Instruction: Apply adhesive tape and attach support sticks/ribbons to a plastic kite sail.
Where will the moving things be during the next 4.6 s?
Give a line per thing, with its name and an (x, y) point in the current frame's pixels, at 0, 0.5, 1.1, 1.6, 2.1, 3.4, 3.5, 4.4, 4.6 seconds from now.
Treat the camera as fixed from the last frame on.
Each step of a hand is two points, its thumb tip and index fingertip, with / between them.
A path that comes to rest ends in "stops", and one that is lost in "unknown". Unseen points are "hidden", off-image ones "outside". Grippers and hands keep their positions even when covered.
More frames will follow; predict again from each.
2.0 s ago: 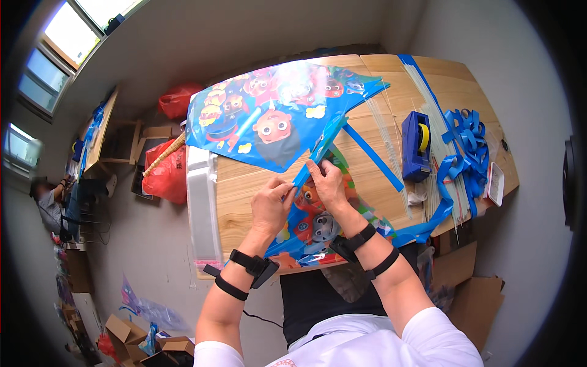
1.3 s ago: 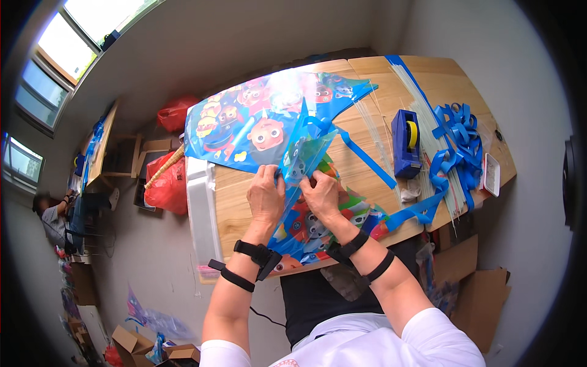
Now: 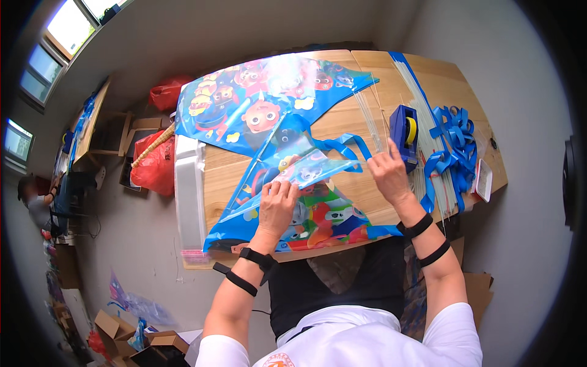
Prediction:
blue cartoon puppy kite sail: (298, 195) (291, 181) (294, 191) (300, 191) (300, 193) (304, 193) stops
left hand: (294, 194)/(296, 187) (228, 160)/(225, 144) (221, 238)/(210, 235) (229, 240)/(225, 239) (224, 242)/(214, 240) (278, 259)/(272, 240) (284, 260)/(279, 239) (284, 262)/(286, 241) (282, 262)/(285, 241)
right hand: (376, 165)/(375, 163) (349, 222)/(346, 209) (347, 231)/(341, 226) (337, 231)/(335, 228) (343, 231)/(337, 227) (336, 242)/(333, 228) (335, 242)/(333, 228) (349, 240)/(351, 227) (361, 236)/(364, 224)

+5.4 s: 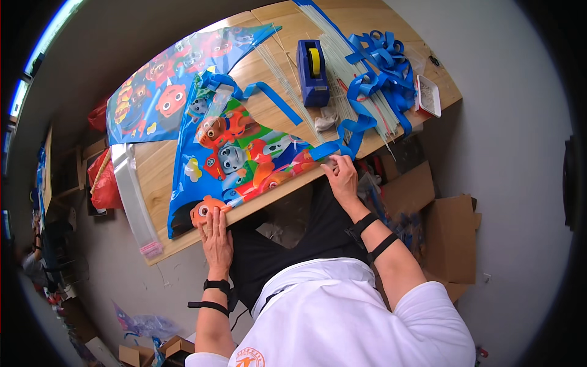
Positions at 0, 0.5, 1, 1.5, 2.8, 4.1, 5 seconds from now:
long blue ribbon tail: (350, 134) (350, 134) (350, 134) (350, 134) (350, 134) (358, 135) (323, 124)
right hand: (326, 164)/(332, 158) (323, 161)/(325, 162) (323, 162)/(325, 164) (322, 163)/(326, 166) (301, 190)/(310, 166) stops

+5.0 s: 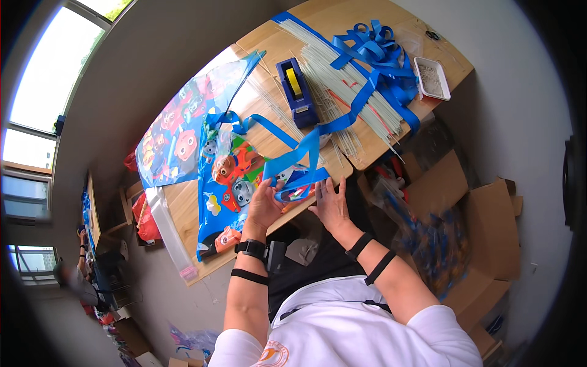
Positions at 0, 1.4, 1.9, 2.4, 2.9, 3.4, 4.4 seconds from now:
long blue ribbon tail: (307, 147) (261, 225) (254, 225) (261, 221) (262, 219) (263, 218) (268, 215)
left hand: (268, 178)/(278, 170) (258, 240)/(235, 222) (239, 233)/(237, 231) (241, 229)/(240, 228) (241, 230)/(239, 229) (240, 237)/(249, 231) (251, 239)/(249, 224)
right hand: (311, 208)/(319, 181) (321, 205)/(328, 178) (322, 206)/(329, 178) (324, 205)/(330, 177) stops

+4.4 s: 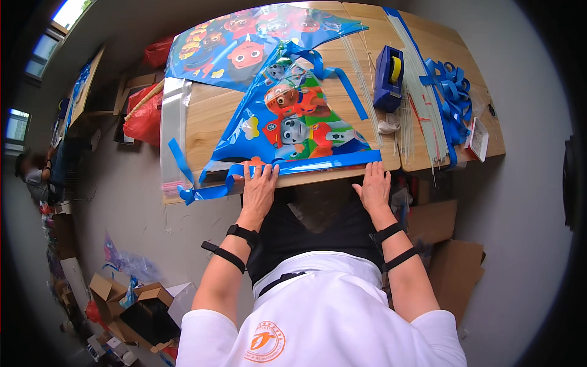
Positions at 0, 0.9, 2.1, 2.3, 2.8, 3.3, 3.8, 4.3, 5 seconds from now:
long blue ribbon tail: (298, 166) (282, 169) (332, 144) (341, 160) (344, 161) (344, 161) (345, 160) (339, 161) (347, 161)
left hand: (268, 182)/(276, 165) (274, 187)/(277, 169) (288, 192)/(280, 171) (282, 194)/(274, 173) (282, 197)/(275, 173) (281, 197)/(276, 172) (272, 201)/(271, 174) (270, 203)/(272, 176) (267, 202)/(270, 175)
right hand: (355, 185)/(371, 162) (379, 162)/(379, 156) (377, 134)/(376, 132) (392, 151)/(392, 151) (409, 147)/(409, 151) (368, 167)/(369, 154) (365, 174)/(367, 161) (353, 175)/(353, 160) (355, 175)/(357, 162)

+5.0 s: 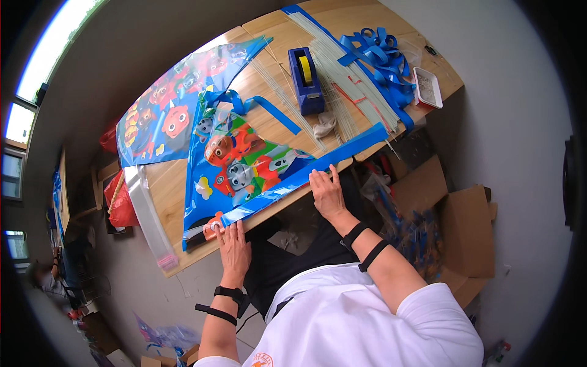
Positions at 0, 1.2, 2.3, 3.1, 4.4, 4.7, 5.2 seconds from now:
long blue ribbon tail: (303, 177) (346, 158) (296, 169) (281, 190) (278, 191) stops
left hand: (248, 243)/(239, 220) (372, 142)/(366, 138) (276, 150)/(281, 147) (261, 201)/(260, 196) (261, 216)/(258, 201) (241, 222)/(215, 205) (229, 228)/(212, 205)
right hand: (315, 186)/(313, 174) (296, 206)/(296, 194) (312, 190)/(314, 176) (323, 189)/(320, 175) (334, 172)/(328, 161) unknown

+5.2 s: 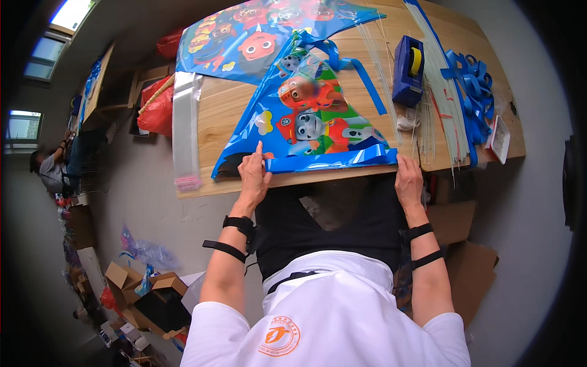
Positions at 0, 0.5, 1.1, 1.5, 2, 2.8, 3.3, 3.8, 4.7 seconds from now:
long blue ribbon tail: (330, 161) (330, 161) (325, 161) (331, 161) (338, 160) (335, 161) (325, 164) (342, 159) (331, 162)
left hand: (267, 174)/(259, 144) (261, 173)/(254, 144) (262, 175)/(255, 144) (263, 176)/(265, 144) (275, 178)/(276, 169) (323, 156)/(314, 148) (370, 149)/(371, 136) (332, 160)/(334, 156) (297, 172)/(300, 166)
right hand: (400, 167)/(400, 154) (397, 162)/(396, 149) (383, 154)/(382, 146) (395, 154)/(394, 147) (399, 156)/(398, 147) (396, 154)/(395, 148) (393, 155)/(393, 150) (390, 159)/(390, 153) (380, 160)/(387, 154)

